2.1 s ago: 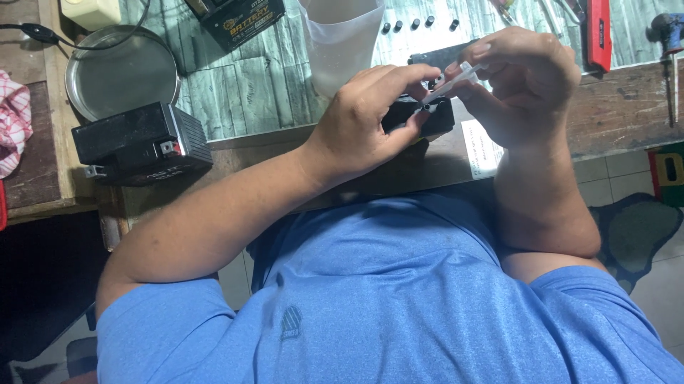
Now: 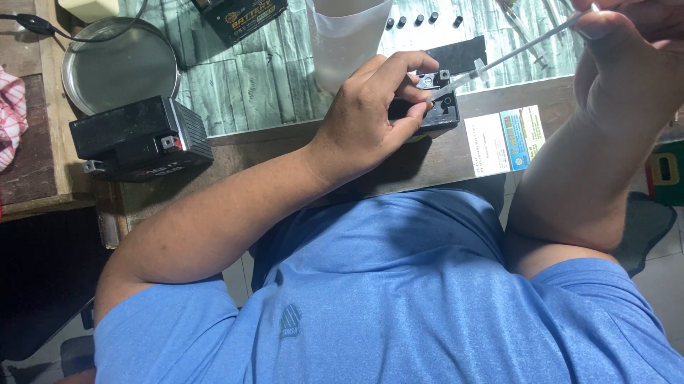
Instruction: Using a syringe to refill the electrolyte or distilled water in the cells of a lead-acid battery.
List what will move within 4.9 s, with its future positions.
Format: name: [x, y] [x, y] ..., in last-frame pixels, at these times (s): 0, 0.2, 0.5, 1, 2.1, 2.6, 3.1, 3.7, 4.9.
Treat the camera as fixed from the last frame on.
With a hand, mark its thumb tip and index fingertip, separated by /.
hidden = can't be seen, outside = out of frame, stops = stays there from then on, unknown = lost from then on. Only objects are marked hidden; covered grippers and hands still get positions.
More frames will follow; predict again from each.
clear plastic syringe with white plunger: [470, 74] [470, 74] [470, 74] [470, 74] [474, 74] [475, 76] [487, 71] outside hidden
left hand: [423, 106]/[433, 71] [422, 106]/[433, 70] [421, 105]/[431, 71] [421, 106]/[433, 72] [432, 105]/[433, 65] [439, 135]/[426, 47] [377, 119]/[352, 77] [349, 93]/[313, 50] [348, 85]/[317, 47]

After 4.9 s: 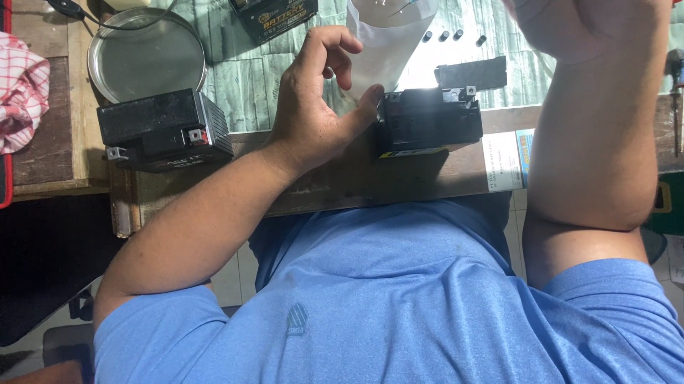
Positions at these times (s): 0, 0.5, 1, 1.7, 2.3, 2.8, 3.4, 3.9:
clear plastic syringe with white plunger: hidden hidden hidden [505, 90] [462, 98] stops
left hand: [382, 90]/[355, 51] [376, 93]/[357, 69] [394, 123]/[380, 125] [404, 129]/[387, 133] [435, 116]/[448, 99] [450, 111]/[449, 105] [448, 107]/[458, 100] [452, 119]/[461, 87]

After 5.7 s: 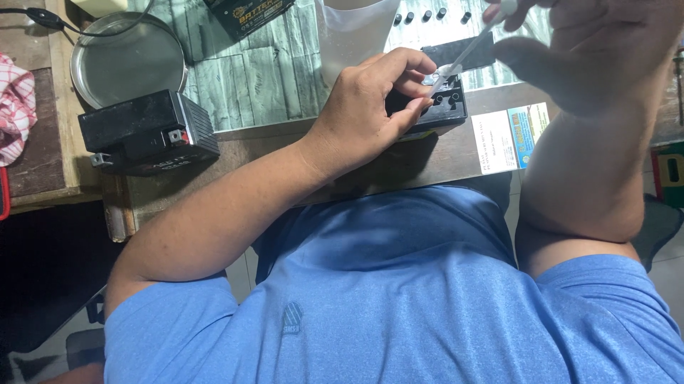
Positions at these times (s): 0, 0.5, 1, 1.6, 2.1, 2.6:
clear plastic syringe with white plunger: [449, 73] [445, 77] [443, 78] [436, 85] [451, 76] [456, 75]
left hand: [429, 104]/[429, 75] [433, 108]/[431, 60] [421, 112]/[427, 56] [430, 113]/[428, 54] [418, 111]/[431, 54] [415, 112]/[431, 56]

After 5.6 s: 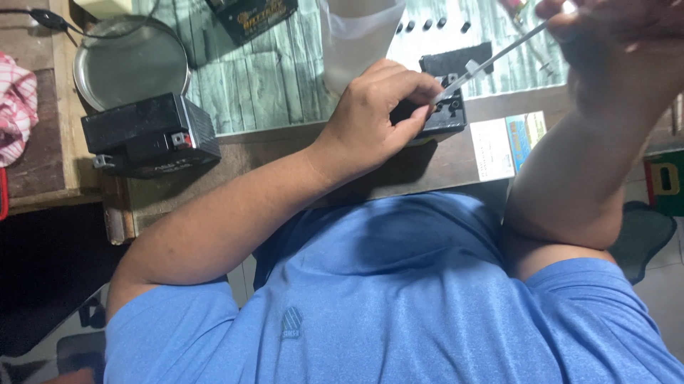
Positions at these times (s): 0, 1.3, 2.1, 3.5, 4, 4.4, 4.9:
left hand: [426, 106]/[436, 101] [428, 108]/[436, 99] [428, 106]/[438, 99] [429, 108]/[437, 87] stops

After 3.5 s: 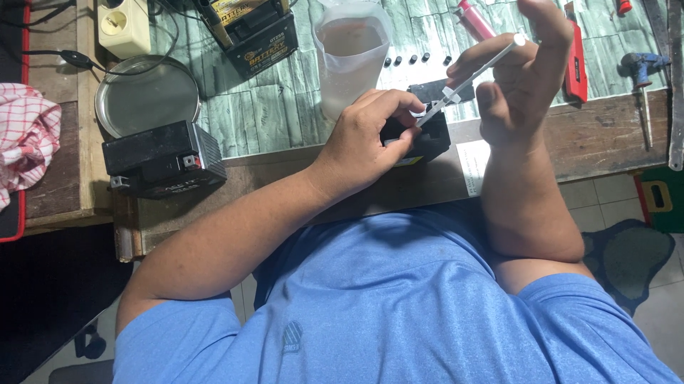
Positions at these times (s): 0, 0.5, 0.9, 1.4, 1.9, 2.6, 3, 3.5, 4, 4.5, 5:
right hand: [478, 84]/[515, 11] [451, 104]/[510, 21] [445, 100]/[514, 30] [441, 98]/[526, 38] [440, 99]/[523, 40] [441, 99]/[518, 41] [440, 101]/[518, 44] [439, 100]/[519, 44] [445, 101]/[521, 40] [444, 97]/[522, 39] [445, 101]/[527, 46]

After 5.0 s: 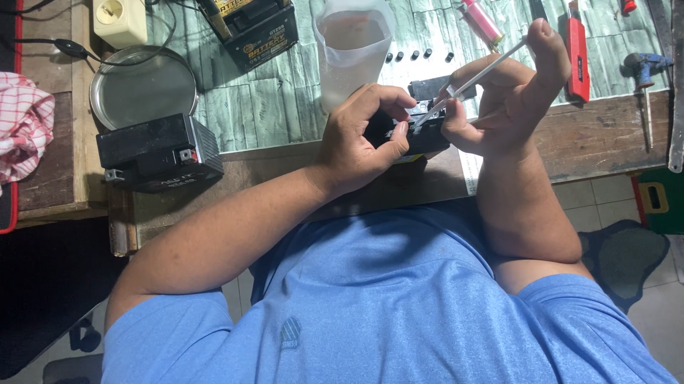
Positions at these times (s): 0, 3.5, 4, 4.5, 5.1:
clear plastic syringe with white plunger: [447, 99] hidden hidden hidden [478, 94]
left hand: [403, 126]/[410, 107] [380, 77]/[338, 35] [317, 66]/[330, 32] [305, 73]/[311, 42] [405, 217]/[381, 153]

